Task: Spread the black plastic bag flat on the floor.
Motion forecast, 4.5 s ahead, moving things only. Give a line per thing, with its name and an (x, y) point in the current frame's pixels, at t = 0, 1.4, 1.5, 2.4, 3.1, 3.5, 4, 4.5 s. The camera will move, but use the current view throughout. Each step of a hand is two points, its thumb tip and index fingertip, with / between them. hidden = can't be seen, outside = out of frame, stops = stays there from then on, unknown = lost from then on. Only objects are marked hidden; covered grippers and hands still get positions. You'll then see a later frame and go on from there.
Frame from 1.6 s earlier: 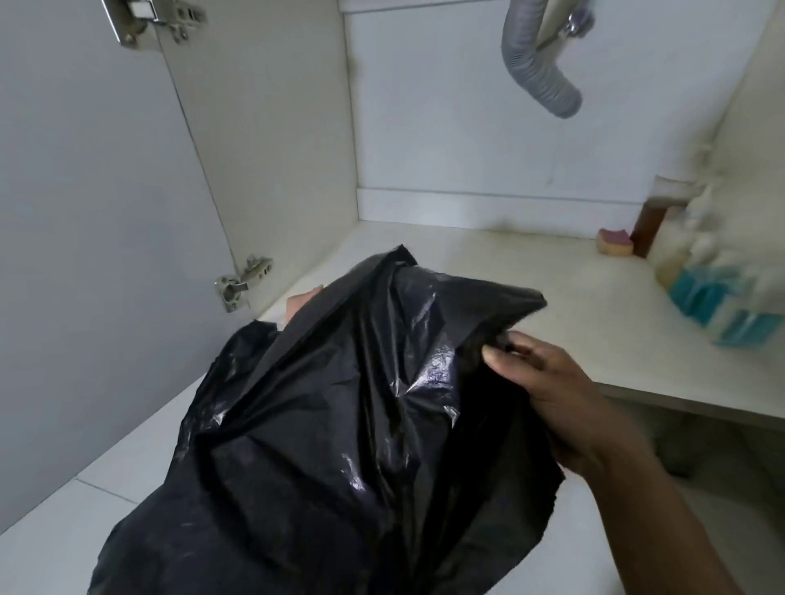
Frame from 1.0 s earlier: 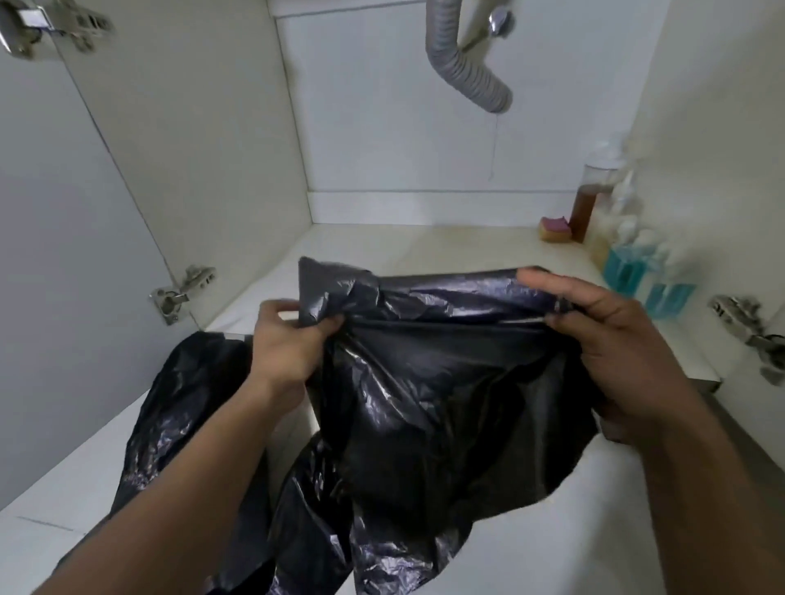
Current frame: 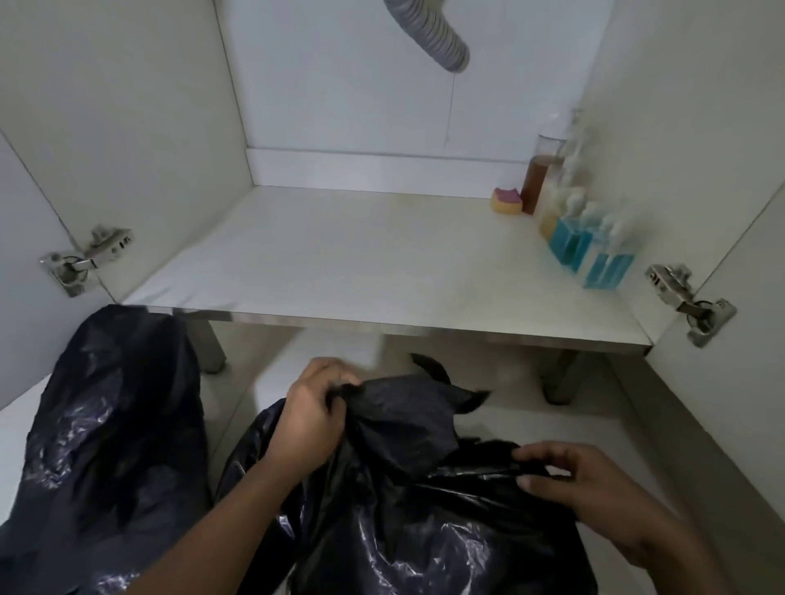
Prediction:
black plastic bag: (429, 503) (433, 564) (439, 562) (428, 534) (446, 511) (449, 512) (444, 483) (433, 466)
left hand: (332, 401)/(361, 380) (395, 568)/(367, 482) (398, 562)/(369, 476) (400, 550)/(378, 484) (401, 529)/(388, 486) (411, 528)/(393, 480) (421, 485)/(403, 448) (423, 486)/(402, 431)
right hand: (522, 492)/(509, 465) outside/(563, 509) outside/(579, 523) (435, 566)/(444, 525) (414, 539)/(414, 501) (511, 476)/(526, 446) (457, 415)/(460, 403) (377, 392)/(367, 393)

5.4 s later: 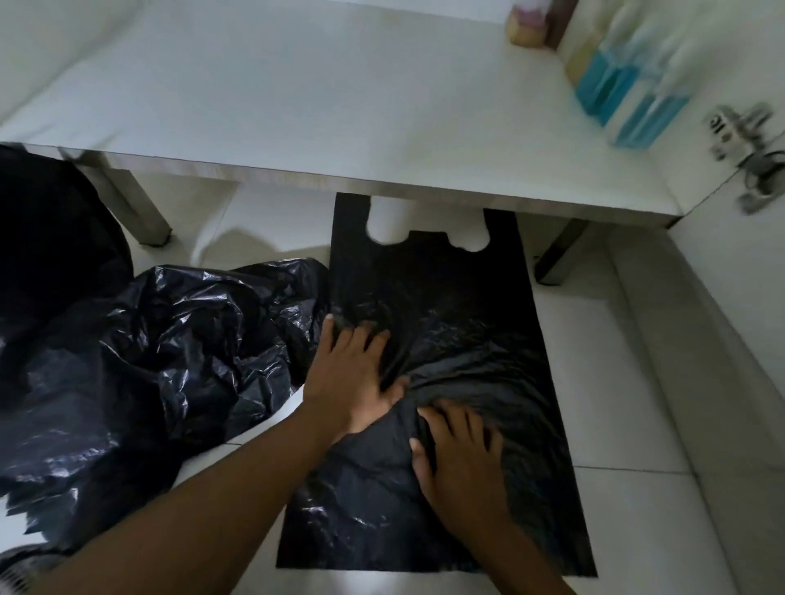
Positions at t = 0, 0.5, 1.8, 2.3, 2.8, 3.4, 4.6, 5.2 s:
black plastic bag: (432, 380) (444, 403) (483, 301) (483, 301) (483, 301) (483, 301) hidden hidden
black plastic bag: (215, 350) (215, 350) (191, 316) (269, 353) (345, 388) (351, 398) (437, 404) (433, 398)
left hand: (407, 375)/(383, 332) (392, 450)/(372, 399) (87, 285)/(110, 285) (199, 302)/(224, 355) (233, 325)/(239, 340) (276, 358)/(256, 366) (368, 404)/(329, 340) (401, 492)/(381, 422)
right hand: (417, 443)/(426, 418) (468, 439)/(472, 413) (308, 294)/(305, 298) unknown

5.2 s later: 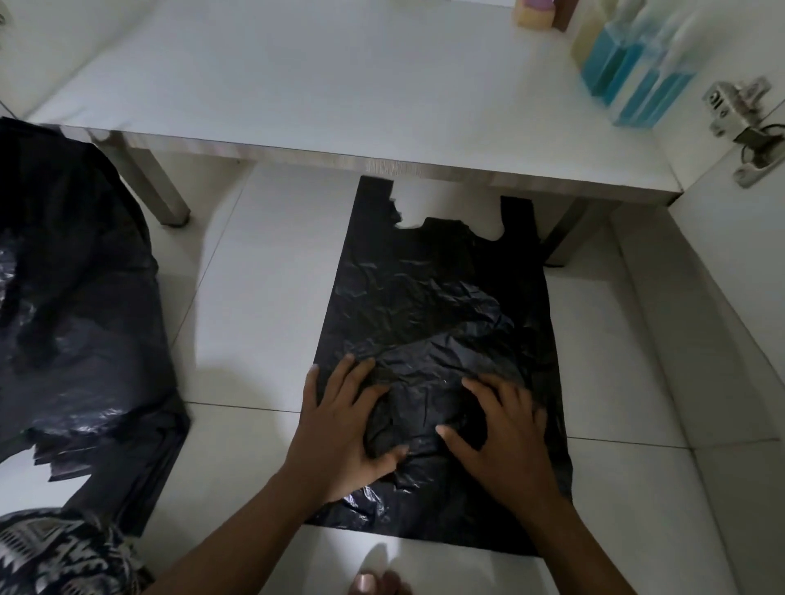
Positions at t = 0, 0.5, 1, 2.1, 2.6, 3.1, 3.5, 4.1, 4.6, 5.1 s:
left hand: (404, 451)/(386, 390) (401, 435)/(389, 392) (393, 336)/(387, 322) (405, 340)/(385, 315) (403, 340)/(384, 317) (402, 341)/(383, 317) (405, 341)/(386, 318) (413, 346)/(385, 317) (392, 376)/(377, 346) (394, 407)/(380, 369)
right hand: (440, 425)/(463, 381) (541, 396)/(551, 380) (417, 332)/(418, 319) (375, 215)/(385, 214) (374, 185)/(372, 187) (405, 190)/(400, 202) (430, 244)/(438, 224) (508, 277)/(519, 265) (426, 390)/(433, 373) (533, 365)/(538, 356)

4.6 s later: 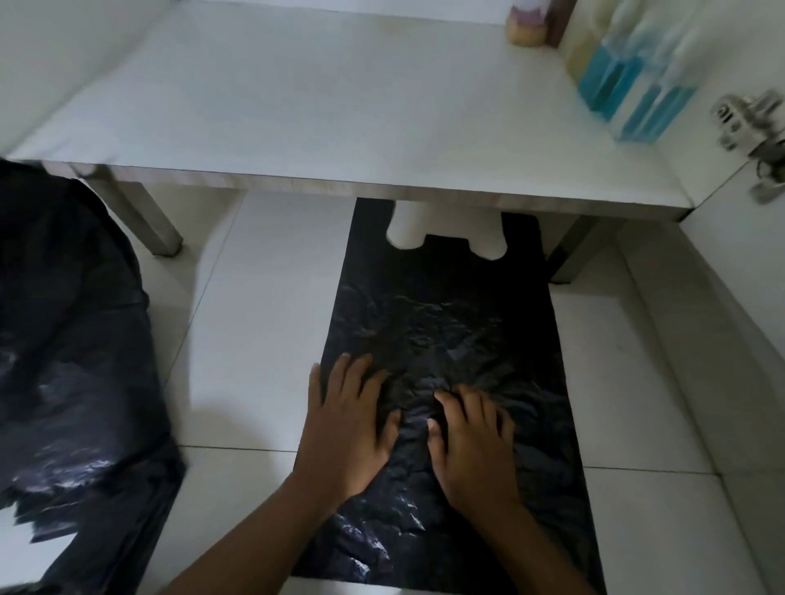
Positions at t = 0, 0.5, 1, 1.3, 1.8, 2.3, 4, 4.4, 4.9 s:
black plastic bag: (448, 393) (445, 396) (430, 365) stops
black plastic bag: (74, 362) (74, 362) (74, 362) (74, 362) (117, 334) (73, 272) (270, 365) (291, 403) (346, 376)
left hand: (398, 410)/(381, 376) (400, 442)/(384, 401) (235, 341)/(213, 316) (7, 352)/outside outside (141, 378)/(122, 314) (125, 299)/(192, 301) (223, 372)/(238, 343) (229, 299)/(250, 302)
right hand: (435, 422)/(440, 402) (545, 391)/(549, 380) (303, 302)/(303, 300) (77, 342)/(105, 322) (123, 246)/(124, 259) (73, 160)/(65, 172) (337, 221)/(299, 275) (274, 266)/(324, 281) (422, 285)/(397, 258)

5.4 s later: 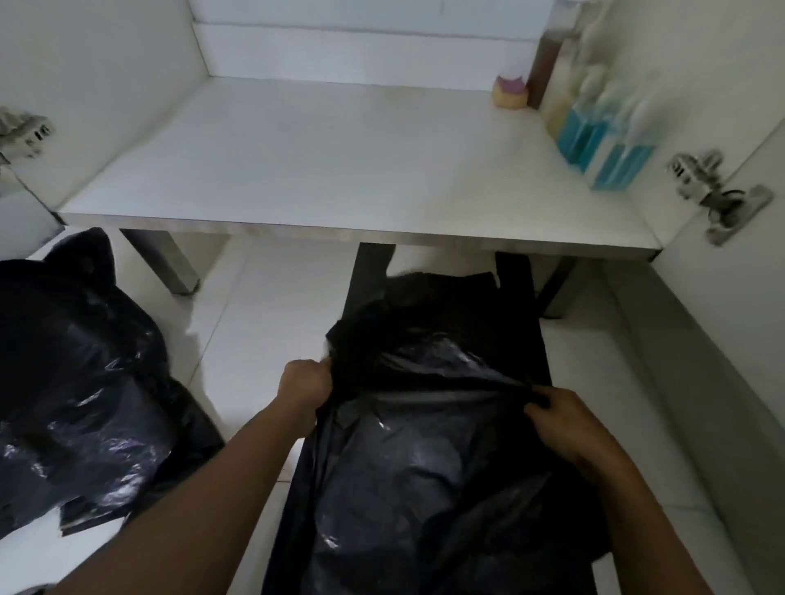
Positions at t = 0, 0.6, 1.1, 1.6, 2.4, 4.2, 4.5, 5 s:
black plastic bag: (435, 448) (440, 430) (436, 434) (442, 445) (445, 438) (447, 417) stops
left hand: (330, 349)/(329, 380) (351, 336)/(350, 356) (385, 405)/(362, 365) (385, 444)/(367, 382) (415, 446)/(391, 413) (416, 387)/(396, 345) stops
right hand: (529, 408)/(514, 394) (532, 405)/(522, 386) (508, 447)/(537, 380) (523, 453)/(548, 415) (559, 426)/(568, 413) (504, 240)/(522, 231) (469, 297)/(488, 290) (393, 270)/(389, 267)

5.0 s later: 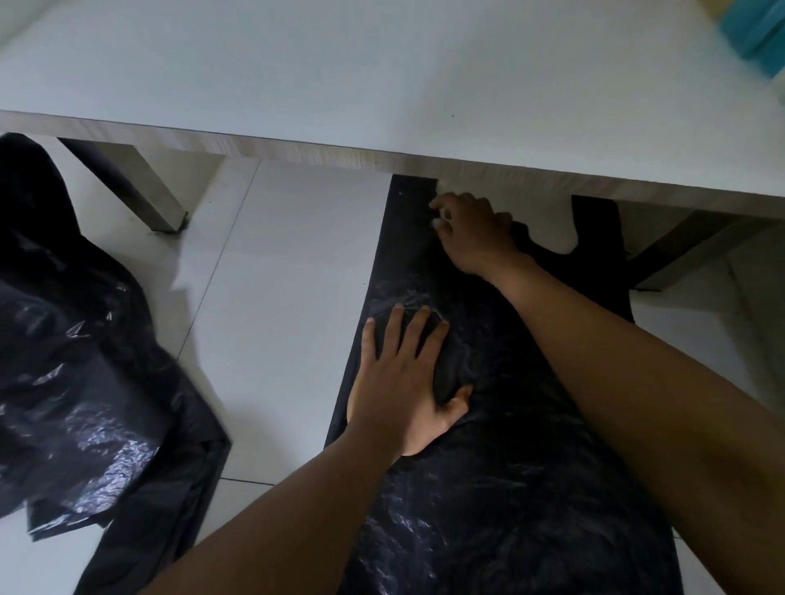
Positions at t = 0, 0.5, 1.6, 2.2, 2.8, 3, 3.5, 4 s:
black plastic bag: (509, 417) (500, 407) (495, 442) (488, 396) stops
black plastic bag: (80, 368) (80, 368) (80, 368) (80, 368) outside outside outside (16, 350)
left hand: (468, 384)/(441, 320) (463, 383)/(437, 320) (447, 462)/(434, 404) (120, 391)/(70, 366) (62, 336)/(45, 362) (161, 394)/(173, 377) (93, 360)/(121, 352) outside/(14, 382)
right hand: (439, 217)/(432, 212) (452, 218)/(441, 209) (620, 421)/(620, 395) (234, 350)/(234, 332) (97, 384)/(110, 370) (91, 325)/(109, 303) (81, 223)/(43, 239) (185, 88)/(107, 110)

